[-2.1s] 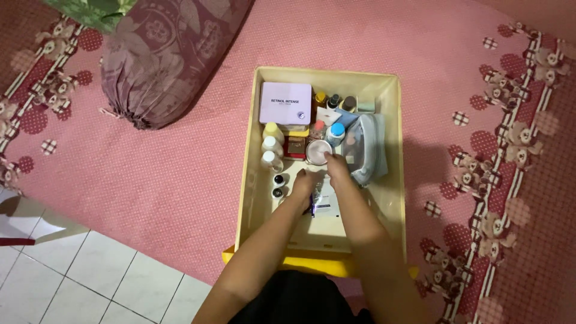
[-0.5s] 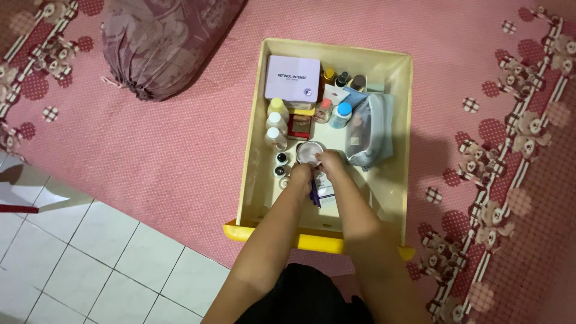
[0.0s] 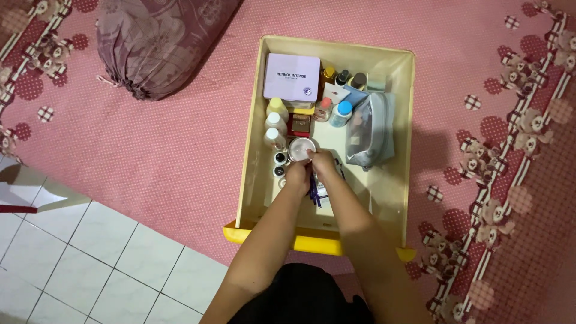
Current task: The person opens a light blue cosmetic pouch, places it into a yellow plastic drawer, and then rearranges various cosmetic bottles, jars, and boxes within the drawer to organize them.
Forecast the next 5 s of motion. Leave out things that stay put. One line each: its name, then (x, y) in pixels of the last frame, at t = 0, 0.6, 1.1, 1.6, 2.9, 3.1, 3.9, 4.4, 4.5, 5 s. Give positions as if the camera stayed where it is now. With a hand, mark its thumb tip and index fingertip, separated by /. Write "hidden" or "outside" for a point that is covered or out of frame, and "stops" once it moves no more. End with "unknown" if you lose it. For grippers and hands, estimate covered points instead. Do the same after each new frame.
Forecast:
round pale pink jar: (301, 149) (299, 152) (298, 167) stops
white and purple Dove sachet: (322, 187) (322, 187) (321, 190) (322, 190) (325, 182) (324, 174) (324, 170) (324, 160) stops
left hand: (311, 165)/(307, 161) (306, 162)/(298, 158) (309, 199)/(305, 207) (317, 225)/(311, 219) (324, 214)/(313, 201) (326, 208)/(317, 192) (312, 210)/(315, 193) (319, 203)/(309, 177) (319, 201)/(311, 178) (328, 195)/(319, 186)
right hand: (308, 148)/(309, 151) (305, 151)/(309, 157) (328, 195)/(340, 193) (334, 204)/(345, 207) (334, 193)/(342, 192) (332, 189)/(337, 189) (325, 206)/(327, 198) (329, 199)/(329, 183) (326, 201)/(329, 182) (328, 197)/(332, 188)

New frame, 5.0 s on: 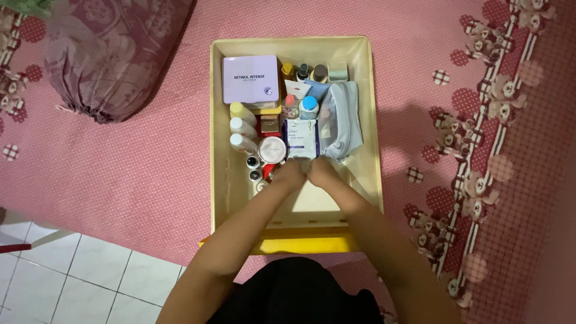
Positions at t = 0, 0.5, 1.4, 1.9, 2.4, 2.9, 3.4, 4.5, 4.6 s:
small bottle with white cap: (261, 186) (261, 186) (261, 186) (269, 187) (277, 188) (295, 165) (293, 166) (297, 164) (297, 164)
left hand: (308, 173)/(299, 166) (278, 165)/(280, 158) (254, 186)/(258, 179) (256, 180)/(256, 173) (253, 181)/(257, 169) (251, 182)/(257, 169) (255, 180)/(258, 168) (293, 185)/(283, 185) (294, 182)/(280, 179)
right hand: (308, 175)/(312, 166) (314, 156)/(311, 156) (263, 186)/(263, 178) (270, 189)/(270, 183) (281, 187)/(281, 181) (300, 163)/(298, 159) (295, 167)/(295, 163) (288, 174)/(292, 171) (287, 174)/(292, 172)

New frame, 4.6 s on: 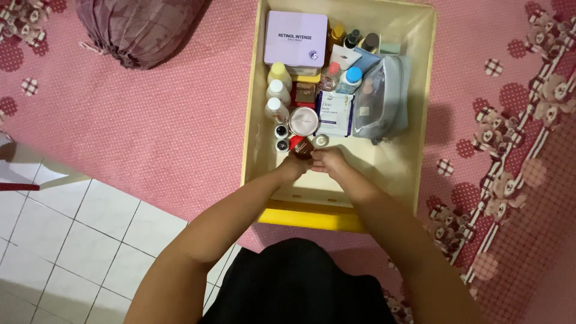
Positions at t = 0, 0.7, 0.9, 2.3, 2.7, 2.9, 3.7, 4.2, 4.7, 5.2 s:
brown bottle with red cap: (301, 148) (304, 158) (305, 159) (300, 143) (289, 140) (287, 140) (284, 142) (299, 151) (299, 157) (291, 158)
small bottle with white cap: (321, 140) (321, 140) (321, 140) (321, 140) (318, 143) (315, 142) (313, 145) (353, 147) (354, 148) (348, 149)
left hand: (317, 161)/(300, 156) (305, 173)/(301, 169) (305, 173)/(304, 171) (300, 142)/(291, 133) (288, 137)/(281, 132) (287, 137)/(279, 132) (280, 140)/(273, 139) (290, 145)/(286, 143) (296, 152)/(291, 148) (289, 150)/(283, 145)
right hand: (309, 152)/(313, 150) (302, 166)/(311, 165) (303, 164)/(310, 164) (326, 152)/(326, 143) (319, 145)/(318, 139) (314, 146)/(312, 140) (316, 149)/(316, 143) (358, 147)/(357, 143) (362, 149)/(361, 146) (357, 149)/(356, 146)

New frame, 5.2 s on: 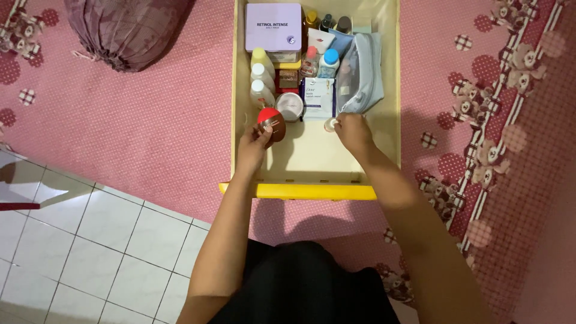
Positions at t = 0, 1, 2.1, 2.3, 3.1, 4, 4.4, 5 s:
brown bottle with red cap: (271, 124) (261, 116) (265, 114) (265, 114) (256, 108) (259, 111) (264, 114) (290, 102)
small grey bottle with black cap: hidden (283, 108) (312, 122) stops
left hand: (272, 125)/(267, 124) (260, 119)/(251, 115) (262, 118)/(256, 110) (262, 119)/(256, 110) (255, 116)/(247, 104) (259, 116)/(251, 105) (261, 118)/(254, 110) (267, 126)/(264, 118)
right hand: (338, 124)/(337, 122) (292, 120)/(292, 122) (313, 123)/(317, 118) (318, 122)/(323, 118) (268, 119)/(274, 115) (303, 126)/(305, 124) (298, 113)/(302, 110) (291, 109)/(295, 103)

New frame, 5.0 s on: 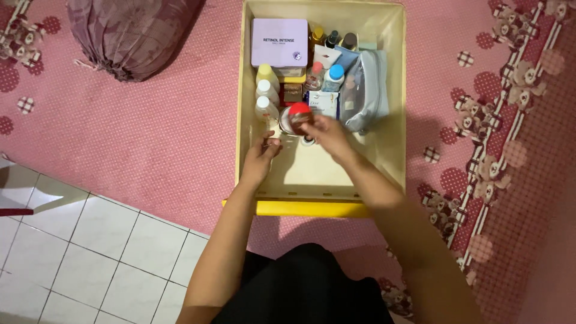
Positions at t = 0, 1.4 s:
brown bottle with red cap: (301, 118) (314, 99)
left hand: (277, 142)/(273, 133) (287, 144)/(289, 140)
right hand: (302, 126)/(306, 119) (317, 101)/(322, 101)

